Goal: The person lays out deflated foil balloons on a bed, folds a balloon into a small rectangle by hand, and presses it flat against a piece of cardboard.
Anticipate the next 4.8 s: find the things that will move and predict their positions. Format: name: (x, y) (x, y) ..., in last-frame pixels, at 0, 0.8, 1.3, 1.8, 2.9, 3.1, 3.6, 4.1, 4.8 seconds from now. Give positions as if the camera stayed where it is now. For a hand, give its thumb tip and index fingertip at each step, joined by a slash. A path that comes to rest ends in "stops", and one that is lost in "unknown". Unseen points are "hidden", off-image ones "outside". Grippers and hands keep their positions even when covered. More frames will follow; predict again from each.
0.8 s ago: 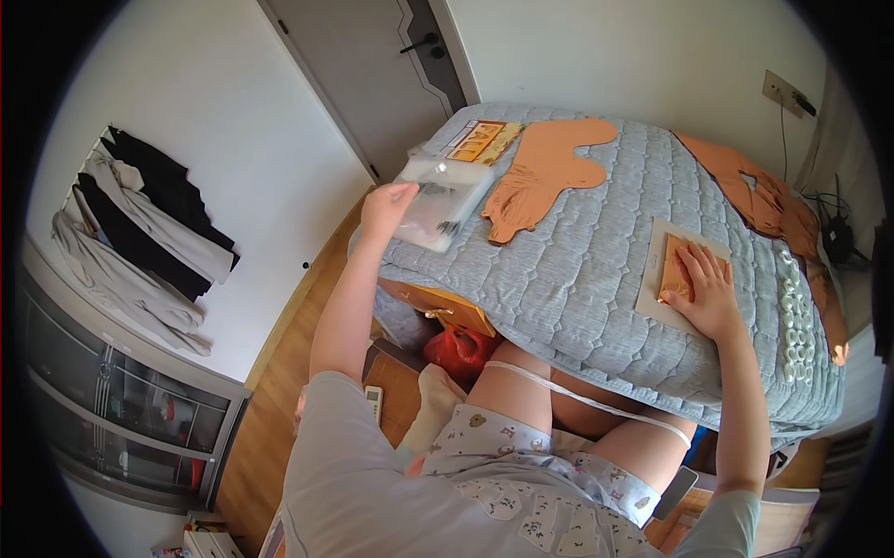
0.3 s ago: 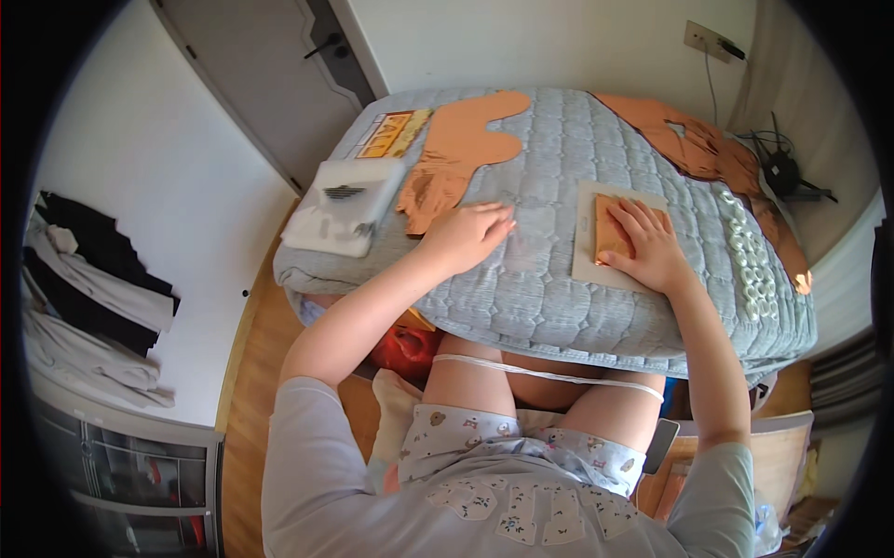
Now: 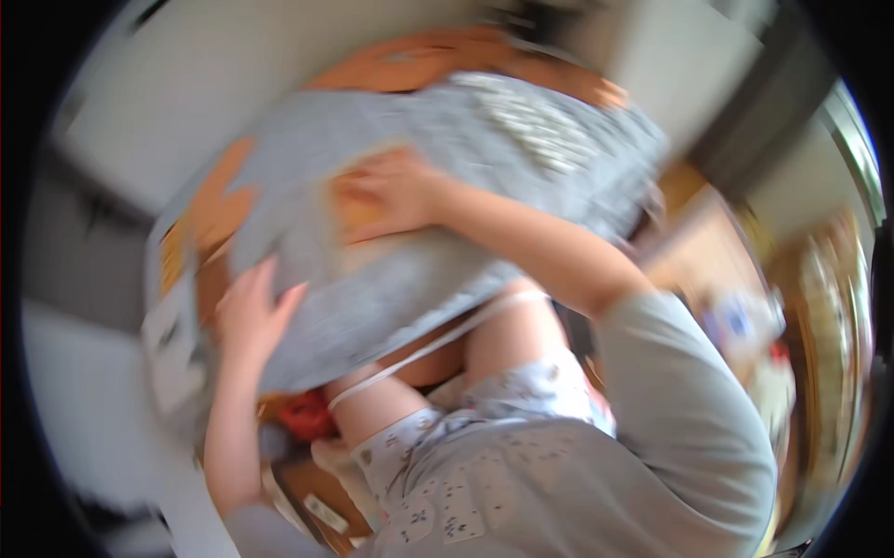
clear plastic bag: (293, 265) (297, 274) (340, 285) (291, 279) (287, 265) (292, 264) (297, 264) (300, 258) (305, 256)
folded copper foil balloon: (369, 198) (377, 194) (379, 193) (382, 190) (363, 168) (363, 164) (370, 186) (373, 195) (350, 219)
pale cardboard sheet: (366, 208) (374, 207) (374, 199) (377, 201) (363, 177) (359, 174) (367, 196) (369, 206) (340, 231)
left hand: (295, 285)/(271, 257) (324, 308)/(307, 261) (386, 314)/(388, 269) (322, 257)/(303, 229) (328, 241)/(296, 220) (323, 243)/(298, 222) (328, 225)/(304, 205) (338, 225)/(317, 204) (329, 225)/(316, 206)
right hand: (361, 240)/(347, 184) (361, 239)/(351, 180) (368, 235)/(358, 174) (369, 231)/(363, 173) (344, 204)/(349, 150) (341, 201)/(346, 148) (358, 227)/(348, 172) (359, 231)/(346, 182) (319, 216)/(312, 187)

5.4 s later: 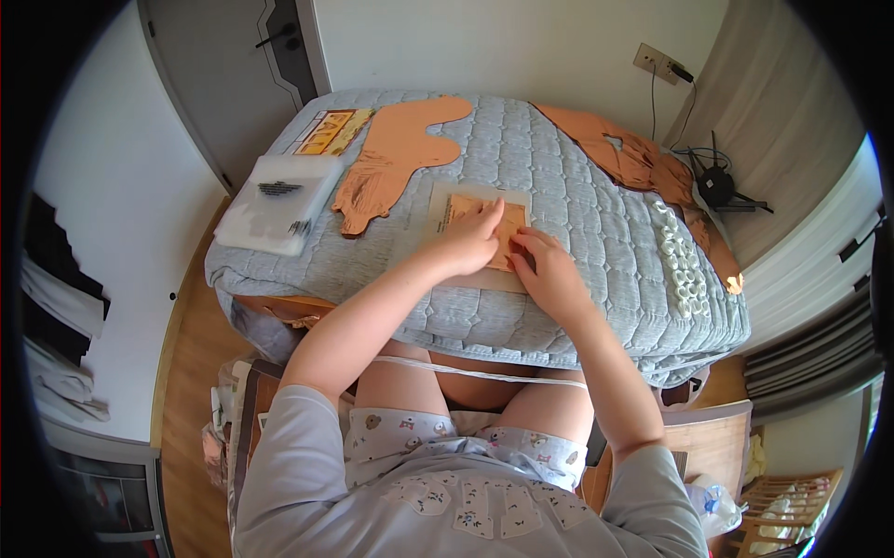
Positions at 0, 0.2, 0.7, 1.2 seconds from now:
folded copper foil balloon: (486, 232) (486, 234) (476, 232) (456, 232)
pale cardboard sheet: (481, 239) (478, 238) (469, 236) (450, 238)
right hand: (517, 257)/(513, 241) (514, 259)/(512, 241) (518, 258)/(514, 241) (506, 260)/(495, 249)

